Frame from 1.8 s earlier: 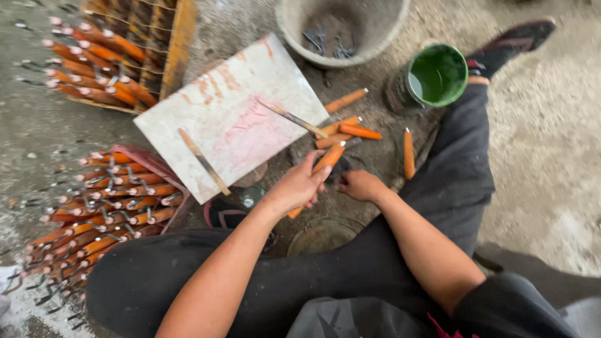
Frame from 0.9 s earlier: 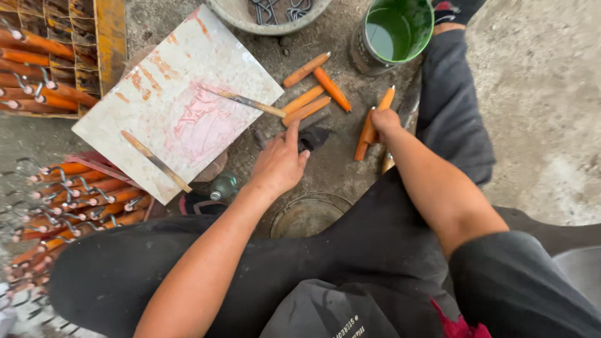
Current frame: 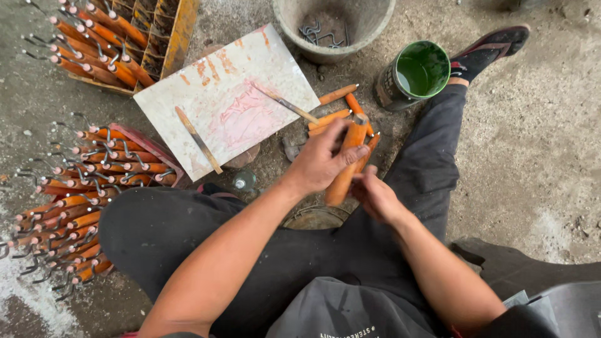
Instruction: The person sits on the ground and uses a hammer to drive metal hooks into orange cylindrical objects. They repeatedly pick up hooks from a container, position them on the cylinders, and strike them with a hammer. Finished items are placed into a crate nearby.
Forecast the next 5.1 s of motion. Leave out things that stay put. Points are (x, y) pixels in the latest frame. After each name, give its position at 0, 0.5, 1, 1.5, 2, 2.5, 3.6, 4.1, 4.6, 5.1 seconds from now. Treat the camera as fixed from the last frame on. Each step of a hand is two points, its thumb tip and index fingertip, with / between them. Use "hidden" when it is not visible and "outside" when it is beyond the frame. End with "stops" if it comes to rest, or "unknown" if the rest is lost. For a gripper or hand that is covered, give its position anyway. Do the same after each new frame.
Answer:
orange wooden handle with metal ferrule: (347, 161) (317, 135) (300, 96) (288, 96) (233, 105) (162, 73) (172, 70) (175, 72) (180, 73) (186, 72)
bent metal hook: hidden hidden hidden hidden (338, 39) (266, 103) (261, 116) (266, 116) (257, 113) (271, 111)
left hand: (358, 154)/(353, 134) (328, 154)/(321, 141) (317, 162)/(307, 157) (315, 161)/(307, 157) (259, 133)/(260, 119) (201, 82)/(186, 68) (206, 80)/(193, 67) (207, 80)/(192, 65) (213, 81)/(200, 71) (216, 81)/(203, 72)
right hand: (369, 164)/(341, 174) (376, 151)/(381, 141) (317, 25)/(309, 21) (347, 42)/(346, 41) (340, 40)/(346, 38) (278, 115)/(282, 110) (268, 111)/(275, 112) (281, 116)/(279, 122) (265, 111)/(269, 109) (277, 119)/(280, 121)

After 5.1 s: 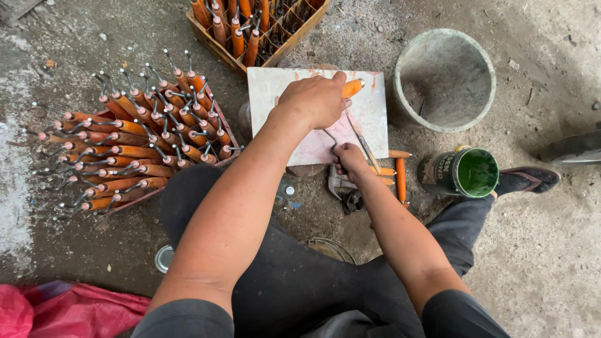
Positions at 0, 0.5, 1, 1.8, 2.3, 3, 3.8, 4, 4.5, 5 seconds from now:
bent metal hook: (332, 139) (330, 138) (324, 137) (319, 143) (314, 147) (324, 144) (318, 153) (320, 151) (325, 147) (324, 141)
right hand: (334, 149)/(335, 152) (339, 139)/(339, 141) (332, 136)/(332, 135) (327, 146)/(331, 146) (323, 149)/(328, 152) (331, 151)/(336, 152) (329, 154)/(329, 163) (329, 156)/(324, 167) (340, 154)/(333, 164) (330, 144)/(334, 146)

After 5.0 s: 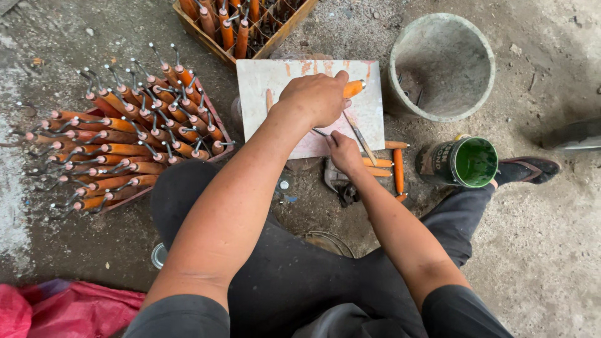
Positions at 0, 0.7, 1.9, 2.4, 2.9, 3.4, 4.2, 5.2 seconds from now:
bent metal hook: (321, 133) (320, 142) (330, 133) (332, 133) (325, 141) (320, 148) (314, 142) (325, 146)
right hand: (327, 137)/(331, 138) (331, 138)/(332, 149) (334, 143)/(338, 150) (331, 132)/(334, 121) (335, 135)/(336, 132) (329, 154)/(336, 152) (322, 149)/(329, 147) (339, 157)/(331, 166)

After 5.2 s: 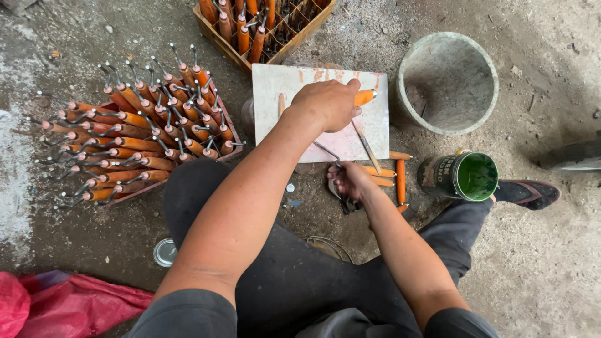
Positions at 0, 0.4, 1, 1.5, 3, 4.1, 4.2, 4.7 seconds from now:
orange wooden handle with metal ferrule: (362, 98) (362, 97) (363, 100) (362, 101) (387, 99) (380, 81) (376, 82) (393, 94)
bent metal hook: (329, 152) (329, 148) (326, 146) (327, 147) (321, 164) (326, 148) stops
left hand: (356, 111)/(349, 93) (357, 110)/(349, 93) (357, 113)/(350, 95) (356, 115)/(350, 96) (379, 109)/(373, 93) (372, 96)/(365, 75) (370, 96)/(363, 75) (383, 111)/(378, 90)
right hand: (341, 163)/(333, 172) (336, 155)/(339, 166) (336, 146)/(339, 154) (343, 154)/(339, 150) (328, 160)/(329, 167) (334, 154)/(341, 157) (331, 154)/(338, 155) (330, 148)/(336, 149)

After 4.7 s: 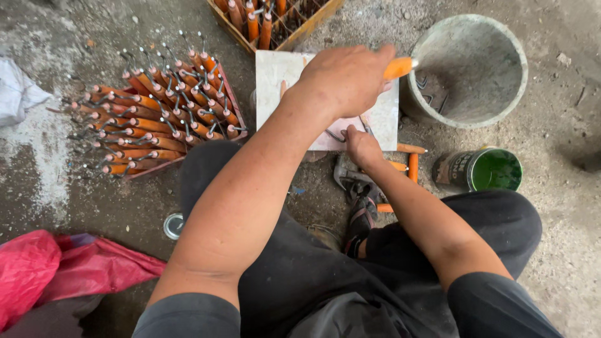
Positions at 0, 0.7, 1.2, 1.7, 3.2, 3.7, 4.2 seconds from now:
orange wooden handle with metal ferrule: (396, 69) (432, 64) (428, 67) (428, 62) (422, 66) (428, 75) (420, 79)
bent metal hook: (337, 137) (346, 144) hidden hidden (503, 58) (512, 63) (497, 74)
left hand: (384, 88)/(381, 64) (419, 79)/(416, 56) (417, 83)/(414, 56) (417, 78)/(414, 49) (439, 94)/(415, 62) (444, 104)/(427, 65) (426, 108)/(414, 67)
right hand: (344, 134)/(350, 136) (357, 136)/(354, 151) (334, 151)/(336, 151) (332, 152)/(331, 146) (504, 92)/(501, 94) (519, 96)/(535, 89) (512, 103)/(524, 93)

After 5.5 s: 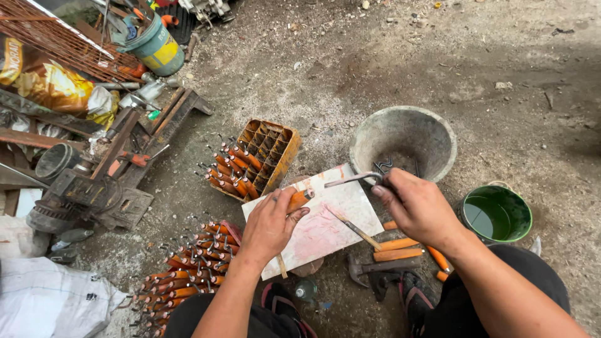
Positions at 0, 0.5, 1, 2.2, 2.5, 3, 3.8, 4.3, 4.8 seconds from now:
orange wooden handle with metal ferrule: (298, 200) (302, 197) (318, 212) (269, 168) (269, 171) (278, 172) (281, 181) (298, 181) (289, 181)
bent metal hook: (354, 178) (345, 183) (338, 210) (338, 229) (335, 235) (323, 252) (321, 171) stops
left hand: (304, 212)/(292, 190) (312, 210)/(297, 185) (321, 225)/(314, 199) (277, 175)/(262, 168) (276, 180)/(259, 170) (284, 182)/(268, 172) (296, 188)/(281, 171) (315, 189)/(301, 173) (308, 189)/(295, 174)
right hand: (375, 194)/(388, 194) (364, 199)/(379, 201) (338, 223)/(354, 219) (346, 237)/(345, 244) (344, 242)/(344, 250) (331, 257)/(331, 265) (337, 183)/(335, 203) stops

